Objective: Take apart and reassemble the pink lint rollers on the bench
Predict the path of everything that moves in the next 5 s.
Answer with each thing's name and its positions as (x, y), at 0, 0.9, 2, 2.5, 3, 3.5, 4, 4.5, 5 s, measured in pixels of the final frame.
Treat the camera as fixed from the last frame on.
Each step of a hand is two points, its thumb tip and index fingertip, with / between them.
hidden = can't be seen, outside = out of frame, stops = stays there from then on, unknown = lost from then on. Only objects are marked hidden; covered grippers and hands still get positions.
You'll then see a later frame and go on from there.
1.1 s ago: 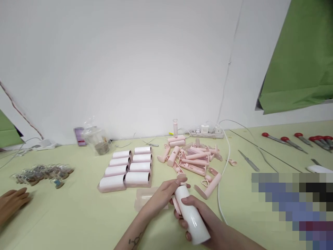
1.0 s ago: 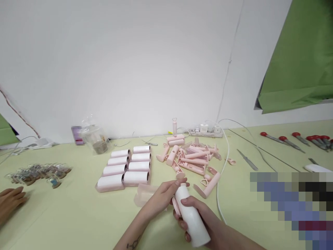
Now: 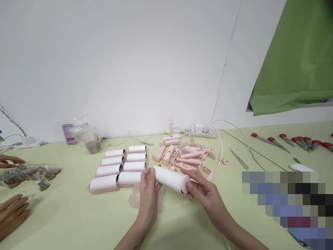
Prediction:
white lint roll: (169, 179) (166, 173) (161, 178) (168, 183) (169, 189) (158, 197) (152, 203) (185, 195) (175, 209)
translucent pink roller cover: (146, 198) (146, 198) (146, 198) (146, 198) (146, 198) (147, 199) (147, 200) (148, 202) (178, 217)
pink roller frame: hidden hidden (174, 180) (177, 184) (178, 191) (162, 213) (157, 213) (190, 183) (173, 193)
left hand: (153, 168)/(154, 168) (158, 155)/(162, 155) (157, 163)/(160, 163) (161, 167)/(164, 164) (174, 172)/(165, 162) (168, 221)/(168, 193) (161, 213)/(167, 191) (143, 212)/(150, 187) (174, 224)/(165, 191)
right hand: (186, 183)/(180, 172) (175, 200)/(168, 180) (171, 167)/(171, 167) (174, 165)/(171, 167) (177, 169)/(174, 156) (178, 203)/(177, 199) (175, 199)/(169, 193) (188, 178)/(185, 165) (169, 198)/(166, 189)

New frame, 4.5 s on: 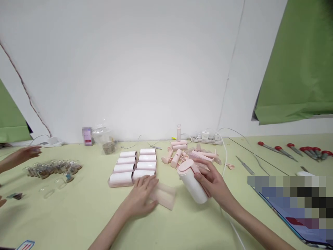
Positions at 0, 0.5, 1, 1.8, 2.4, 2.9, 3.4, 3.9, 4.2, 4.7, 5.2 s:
white lint roll: (194, 185) (186, 198) (188, 208) (184, 202) (183, 202) (182, 202) (183, 203) (182, 204) (182, 203) (180, 205) (184, 207)
translucent pink roller cover: (161, 194) (187, 210) (188, 212) (184, 206) (182, 206) (182, 207) (183, 206) (182, 208) (182, 208) (180, 208) (184, 210)
pink roller frame: (198, 176) (184, 185) (188, 199) (184, 194) (182, 194) (181, 194) (185, 195) (184, 196) (183, 196) (181, 197) (184, 199)
translucent pink handle tube: hidden hidden hidden (184, 179) (182, 178) (181, 181) (182, 178) (183, 179) (183, 179) (181, 182) (182, 186)
left hand: (156, 203)/(162, 183) (183, 215)/(175, 188) (180, 212)/(176, 193) (178, 208)/(178, 187) (178, 208)/(174, 189) (188, 184)/(177, 157) (195, 174)/(184, 181) (194, 178)/(186, 183) (191, 183)/(185, 184) (174, 167)/(186, 182) (174, 166)/(185, 176)
right hand: (196, 172)/(193, 163) (180, 189)/(177, 183) (192, 157)/(190, 156) (183, 178)/(185, 177) (180, 181)/(180, 179) (208, 154)/(206, 155) (183, 147)/(183, 146) (183, 169)/(185, 165) (179, 168)/(185, 170) (177, 168)/(181, 172) (175, 170)/(178, 172)

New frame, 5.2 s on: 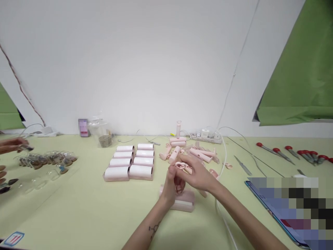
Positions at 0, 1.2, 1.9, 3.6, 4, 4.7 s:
white lint roll: (180, 204) (174, 214) (179, 224) (186, 142) stops
translucent pink roller cover: (180, 208) (174, 219) (180, 231) (186, 144) stops
pink roller frame: (181, 197) (179, 206) (176, 212) (187, 138) stops
translucent pink handle tube: (179, 183) (173, 187) (175, 196) (187, 129) stops
pink heart-loop cap: (181, 166) (174, 169) (173, 172) (188, 121) stops
white lint roll: (140, 171) (140, 171) (140, 171) (142, 171) (150, 184) (180, 184)
translucent pink roller cover: (140, 177) (140, 177) (140, 177) (143, 177) (151, 190) (174, 185)
left hand: (172, 163)/(183, 174) (161, 162)/(178, 179) (160, 162)/(178, 181) (137, 181)/(139, 169) (144, 196)/(146, 180) unknown
right hand: (174, 168)/(176, 170) (181, 167)/(170, 174) (171, 181)/(169, 172) unknown

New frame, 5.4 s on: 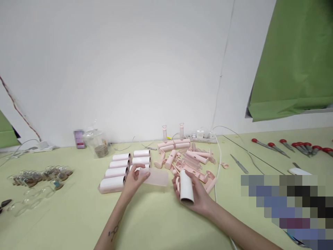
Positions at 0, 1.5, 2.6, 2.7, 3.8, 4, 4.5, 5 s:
white lint roll: (186, 187) (181, 198) (179, 186) (179, 184) (154, 179) (162, 186) (164, 190) (170, 192)
pink roller spindle: hidden (172, 177) (177, 201) (177, 199) hidden hidden hidden hidden
pink roller frame: hidden hidden hidden hidden (183, 168) (175, 191) (177, 193) (177, 198)
left hand: (150, 172)/(147, 170) (170, 185)/(173, 175) (182, 212)/(167, 169) (175, 199)/(168, 169) (149, 169)/(148, 164) (158, 173)/(156, 167) (172, 183)/(164, 169) (179, 207)/(175, 186)
right hand: (184, 172)/(178, 175) (182, 178)/(174, 187) (177, 206)/(177, 166) (175, 208)/(175, 167) (179, 160)/(176, 156) (174, 179)/(170, 175) (176, 182)/(173, 181) (183, 199)/(175, 188)

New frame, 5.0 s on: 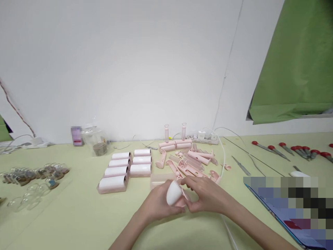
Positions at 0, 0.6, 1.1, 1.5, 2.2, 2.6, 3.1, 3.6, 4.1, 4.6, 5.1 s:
white lint roll: (174, 193) (176, 206) (174, 206) (182, 186) (163, 203) (171, 204) (171, 204) (172, 204) (171, 206) (172, 206) (175, 210)
translucent pink roller cover: (162, 181) (162, 181) (162, 181) (162, 183) (163, 208) (168, 210) (166, 210) (167, 210) (167, 208) (169, 208) (174, 212)
pink roller frame: (182, 200) (184, 218) (184, 203) (189, 179) (164, 195) (171, 196) (171, 195) (172, 196) (171, 197) (168, 200) (170, 205)
translucent pink handle tube: hidden hidden hidden hidden hidden hidden (174, 169) (173, 181) (174, 182) stops
left hand: (184, 209)/(179, 187) (183, 229)/(181, 205) (181, 218)/(184, 202) (162, 195)/(164, 170) (163, 210)/(161, 181) (163, 212)/(164, 186) (165, 214)/(163, 184) (165, 214)/(164, 185) (166, 215)/(164, 188) (167, 215)/(165, 186) (176, 225)/(165, 185)
right hand: (187, 201)/(179, 189) (192, 218)/(191, 212) (188, 212)/(191, 206) (185, 173)/(184, 173) (160, 202)/(156, 192) (169, 153)/(170, 150) (173, 159)/(174, 159) (171, 177)/(174, 176) (171, 182)/(178, 179) (169, 183)/(178, 178) (171, 181)/(180, 181)

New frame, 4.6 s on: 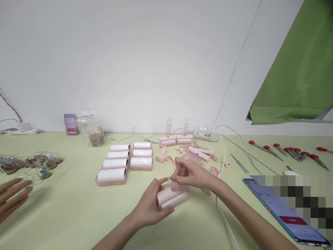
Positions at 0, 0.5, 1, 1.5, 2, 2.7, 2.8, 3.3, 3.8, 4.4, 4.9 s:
white lint roll: (174, 200) (176, 203) (182, 209) (177, 213) (180, 214) (180, 215) (181, 215) (181, 219) (187, 223) (188, 223) (177, 199)
translucent pink roller cover: (175, 203) (178, 206) (184, 213) (177, 217) (179, 218) (179, 219) (181, 219) (180, 223) (186, 227) (187, 227) (176, 203)
pink roller frame: (171, 194) (172, 199) (174, 200) (175, 203) (184, 204) (182, 204) (184, 204) (183, 209) (185, 212) (184, 211) (178, 188)
translucent pink handle tube: (178, 178) (179, 179) (179, 178) (175, 188) (174, 184) (176, 181) (176, 184) (178, 185) hidden hidden (181, 172)
pink heart-loop cap: hidden hidden hidden hidden hidden (182, 169) (181, 175) (183, 174) (180, 173) (180, 179) (191, 156)
left hand: (170, 209)/(168, 180) (177, 218)/(167, 179) (184, 216)/(171, 189) (164, 225)/(156, 177) (194, 186)/(183, 183) (191, 185)/(186, 180) (189, 185)/(186, 192) (187, 192)/(182, 197) (177, 174)/(180, 188) (179, 178)/(179, 185) (166, 185)/(165, 159)
right hand: (174, 178)/(184, 173) (176, 175)/(186, 176) (174, 178)/(183, 182) (184, 145)/(182, 146) (170, 140)/(169, 137) (182, 172)/(179, 175) (180, 176)/(177, 179) (171, 179)/(174, 182) (170, 183)/(155, 189) (172, 189)/(157, 189) (186, 163)/(181, 160)

